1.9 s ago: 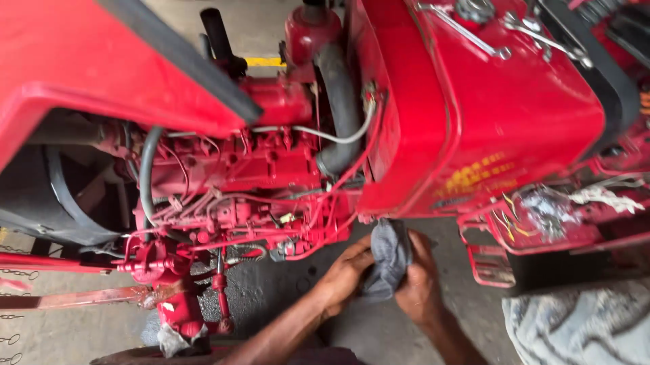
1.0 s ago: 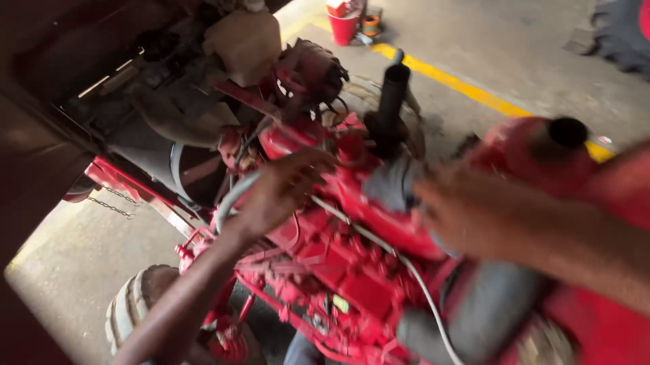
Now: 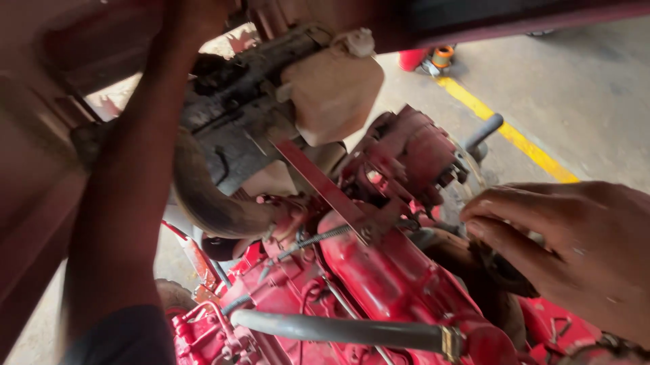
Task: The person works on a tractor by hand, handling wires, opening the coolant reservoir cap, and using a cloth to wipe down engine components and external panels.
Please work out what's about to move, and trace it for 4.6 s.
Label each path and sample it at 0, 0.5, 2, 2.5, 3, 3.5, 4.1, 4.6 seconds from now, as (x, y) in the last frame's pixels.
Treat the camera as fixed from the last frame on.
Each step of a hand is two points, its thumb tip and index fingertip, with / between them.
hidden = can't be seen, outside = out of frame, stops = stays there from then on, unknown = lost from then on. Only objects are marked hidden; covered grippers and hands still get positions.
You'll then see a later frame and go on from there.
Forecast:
thin coolant overflow hose: (295, 43) (308, 32) hidden hidden hidden hidden hidden hidden
left hand: (229, 13)/outside (282, 22)/(282, 14) (319, 41)/(325, 33) (321, 28)/(326, 23) (322, 29)/(327, 23) (326, 30)/(336, 23) (318, 13)/(328, 2) (322, 8)/(330, 2)
right hand: (472, 225)/(468, 222) (387, 68)/(389, 66) (330, 37)/(356, 38) (340, 40)/(361, 45) (343, 42)/(358, 38) (343, 49)/(360, 38) (340, 41)/(355, 47) (339, 42)/(354, 46)

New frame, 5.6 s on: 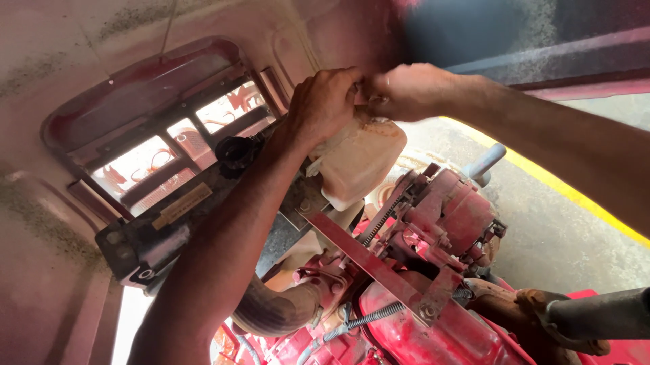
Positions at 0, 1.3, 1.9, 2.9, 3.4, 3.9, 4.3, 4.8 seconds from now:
white coolant reservoir cap: (366, 99) (373, 106) (375, 100) (424, 110) (448, 129) (443, 120) (438, 112) (438, 112)
thin coolant overflow hose: hidden hidden hidden hidden hidden (332, 97) (304, 96) (292, 115)
left hand: (351, 87)/(357, 82) (351, 95)/(357, 88) (350, 96)/(353, 92) (384, 78)/(386, 69) (361, 90)/(362, 86) (307, 101)/(303, 92) (291, 112)/(285, 104) (273, 107)/(272, 104)
right hand: (365, 119)/(375, 105) (370, 125)/(384, 118) (376, 114)/(369, 98) (419, 120)/(413, 108) (438, 138)/(460, 122) (391, 107)/(394, 97) (327, 109)/(312, 90) (292, 132)/(285, 109)

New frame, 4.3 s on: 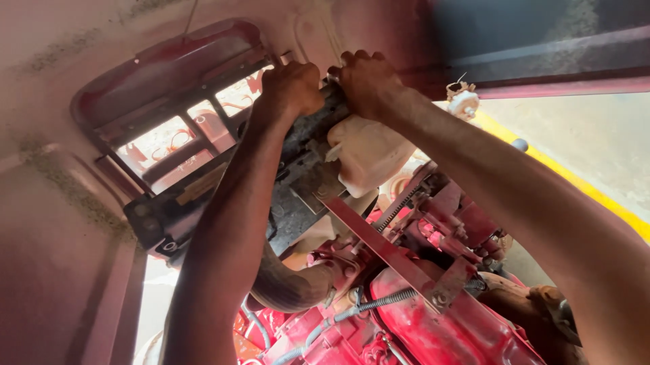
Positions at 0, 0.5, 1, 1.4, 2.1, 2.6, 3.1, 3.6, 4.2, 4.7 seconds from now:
thin coolant overflow hose: (327, 80) (314, 99) (293, 113) (293, 111) (295, 106) (319, 51) (349, 61) (349, 74) (349, 86) (342, 90)
left hand: (313, 96)/(308, 88) (296, 91)/(295, 87) (284, 127)/(273, 111) (284, 127)/(272, 115) (284, 125)/(276, 110) (288, 113)/(280, 112) (289, 109)/(276, 112) (289, 111)/(274, 115) (308, 114)/(300, 109) (299, 125)/(309, 112)
right hand: (349, 94)/(335, 75) (314, 115)/(308, 92) (300, 110)/(307, 103) (298, 113)/(303, 104) (294, 111)/(301, 99) (334, 65)/(324, 44) (359, 86)/(357, 72) (362, 95)/(377, 84) (489, 149)/(482, 151) (394, 135)/(386, 130)

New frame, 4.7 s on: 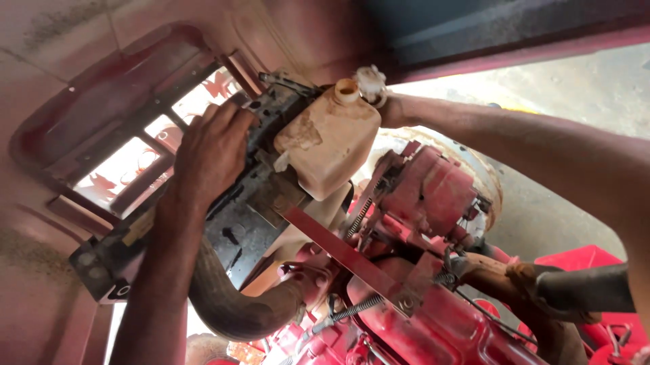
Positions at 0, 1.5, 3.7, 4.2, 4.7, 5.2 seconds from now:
thin coolant overflow hose: (292, 85) (412, 113) hidden hidden hidden hidden
left hand: (242, 135)/(251, 119) (242, 139)/(252, 124) outside unknown
right hand: (354, 123)/(346, 119) (405, 112)/(441, 131) outside outside outside outside

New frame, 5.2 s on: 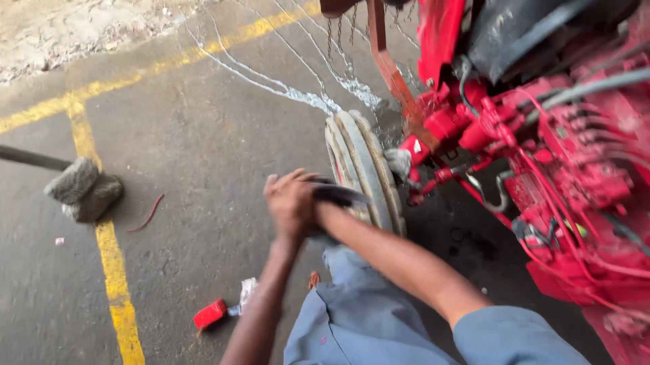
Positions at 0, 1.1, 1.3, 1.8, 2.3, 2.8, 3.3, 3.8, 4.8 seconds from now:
grey cloth: (335, 196) outside outside outside outside outside outside outside outside
left hand: (312, 196)/(317, 192) outside outside outside outside outside outside outside outside
right hand: (274, 191)/(271, 198) outside outside outside outside outside outside outside outside

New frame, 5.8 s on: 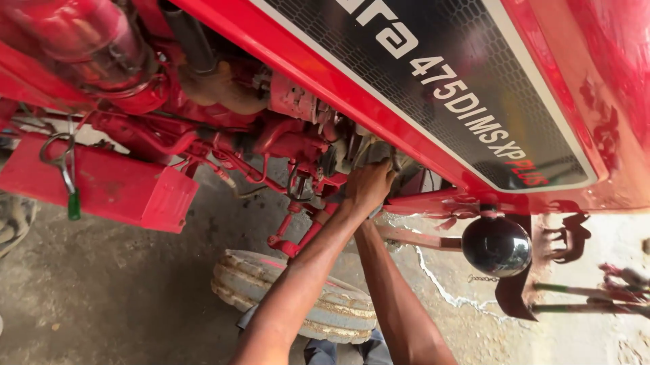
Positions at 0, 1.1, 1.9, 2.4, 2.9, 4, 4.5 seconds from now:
grey cloth: hidden (327, 286) outside outside outside outside outside
thin coolant overflow hose: (391, 157) (376, 175) (411, 193) hidden hidden hidden hidden
left hand: (393, 173)/(385, 170) (348, 256)/(352, 244) outside/(513, 362) outside outside outside outside
right hand: (353, 186)/(345, 181) (377, 217)/(372, 217) outside outside outside outside outside

